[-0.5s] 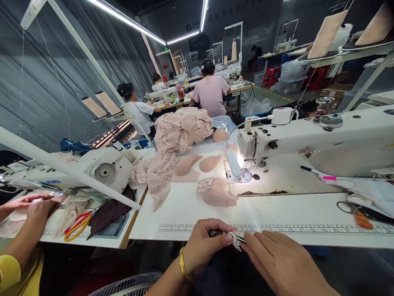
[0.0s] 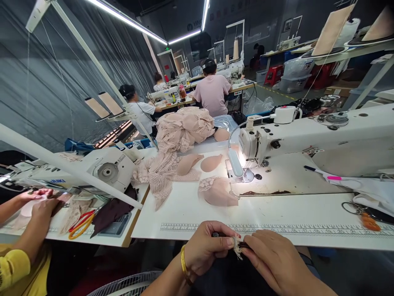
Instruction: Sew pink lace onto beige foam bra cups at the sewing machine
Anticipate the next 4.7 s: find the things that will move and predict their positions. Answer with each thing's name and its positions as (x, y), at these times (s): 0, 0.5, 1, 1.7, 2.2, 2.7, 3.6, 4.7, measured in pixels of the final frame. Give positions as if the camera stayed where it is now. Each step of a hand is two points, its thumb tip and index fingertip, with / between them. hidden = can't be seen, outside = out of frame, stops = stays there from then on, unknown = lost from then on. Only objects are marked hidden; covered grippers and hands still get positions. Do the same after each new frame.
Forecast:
small dark metal part wound with pale thread: (236, 244) (234, 239) (235, 241) (233, 247) (233, 244) (234, 244) (235, 252) (229, 241)
left hand: (237, 242)/(236, 239) (234, 238)/(232, 234) (238, 239)/(236, 234) (235, 242)/(234, 240) (236, 237)/(235, 235) (238, 239)/(236, 238) (238, 239)/(238, 244) (232, 228)/(231, 234)
right hand: (246, 249)/(246, 254) (244, 244)/(254, 260) (252, 243)/(253, 254) (245, 249)/(247, 258) (245, 247)/(247, 257) (245, 250)/(247, 260) (247, 254)/(245, 265) (250, 245)/(253, 256)

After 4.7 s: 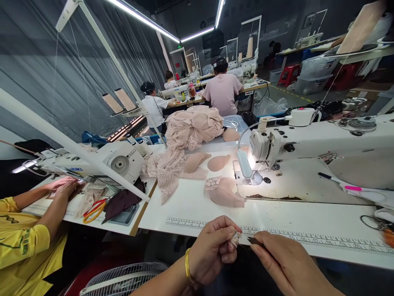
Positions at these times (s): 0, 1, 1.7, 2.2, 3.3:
black thread snips: (255, 242) (251, 244) (252, 243) (252, 246) (262, 248)
small dark metal part wound with pale thread: (234, 240) (240, 246) (239, 242) (240, 245) (241, 234)
left hand: (238, 228)/(237, 234) (244, 234)/(241, 238) (242, 230)/(241, 234) (244, 235)/(241, 239) (239, 226)/(238, 227)
right hand: (256, 247)/(258, 258) (251, 248)/(244, 251) (257, 247)/(258, 257) (253, 251)/(249, 254) (248, 246)/(246, 235)

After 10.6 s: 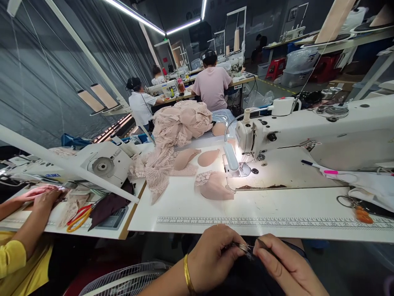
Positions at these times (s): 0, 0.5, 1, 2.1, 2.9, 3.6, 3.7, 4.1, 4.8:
black thread snips: (254, 251) (252, 245) (253, 246) (251, 248) (250, 243) (250, 248) (250, 249) (250, 250) (251, 244)
left hand: (242, 250)/(246, 251) (238, 244)/(243, 238) (236, 245)/(246, 239) (241, 246)/(244, 250) (242, 245)/(243, 246) (239, 251)/(242, 253) (239, 251)/(242, 253) (243, 255)/(247, 255) (237, 244)/(242, 244)
right hand: (256, 248)/(255, 260) (258, 252)/(251, 241) (263, 254)/(255, 246) (251, 249)/(250, 261) (256, 254)/(250, 242) (253, 251)/(250, 261) (253, 251)/(250, 260) (252, 253)/(253, 266) (259, 253)/(250, 243)

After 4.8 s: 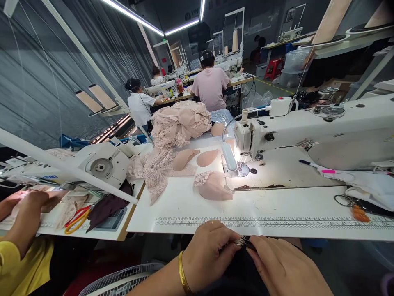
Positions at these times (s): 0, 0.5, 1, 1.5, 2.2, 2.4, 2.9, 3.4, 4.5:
black thread snips: (249, 244) (252, 240) (255, 243) (254, 244) (250, 247) (246, 246) (248, 251) (247, 253) (251, 254)
left hand: (236, 244)/(241, 244) (239, 247)/(239, 247) (240, 243)/(240, 243) (236, 243)/(246, 242) (242, 250)/(240, 251) (241, 250)/(240, 251) (244, 255)/(243, 257) (242, 258)/(243, 259) (248, 255)/(246, 250)
right hand: (257, 253)/(249, 243) (248, 243)/(247, 245) (258, 248)/(255, 250) (262, 247)/(263, 259) (249, 248)/(243, 249) (252, 251)/(244, 247) (248, 253)/(249, 267) (249, 255)/(247, 264) (250, 256)/(247, 261)

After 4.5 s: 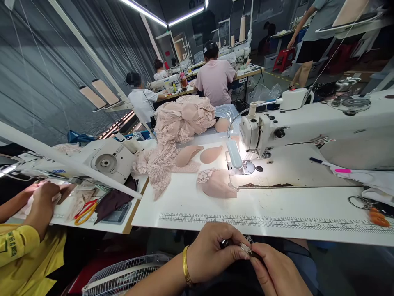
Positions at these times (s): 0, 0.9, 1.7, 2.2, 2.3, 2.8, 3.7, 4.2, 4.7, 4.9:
black thread snips: (255, 255) (256, 253) (249, 249) (243, 248) (244, 246) (256, 246) (262, 239) (249, 233) (247, 234) (245, 234)
small dark metal part wound with pale thread: (243, 246) (241, 246) (238, 243) (236, 245) (236, 244) (242, 238) (239, 237) (237, 228) (235, 230) (234, 231)
left hand: (252, 256)/(250, 250) (250, 257)/(243, 252) (249, 255)/(240, 253) (244, 256)/(241, 254) (244, 257)/(241, 253) (239, 240)/(240, 244) (246, 243)/(243, 237) (232, 226)/(239, 223) (244, 236)/(237, 234) (241, 237)/(238, 236)
right hand: (254, 257)/(250, 262) (257, 255)/(255, 260) (248, 252)/(240, 247) (250, 251)/(244, 258) (250, 248)/(245, 255) (246, 241)/(254, 255) (249, 232)/(253, 245) (254, 239)/(245, 232) (247, 239)/(241, 231) (247, 240)/(239, 235)

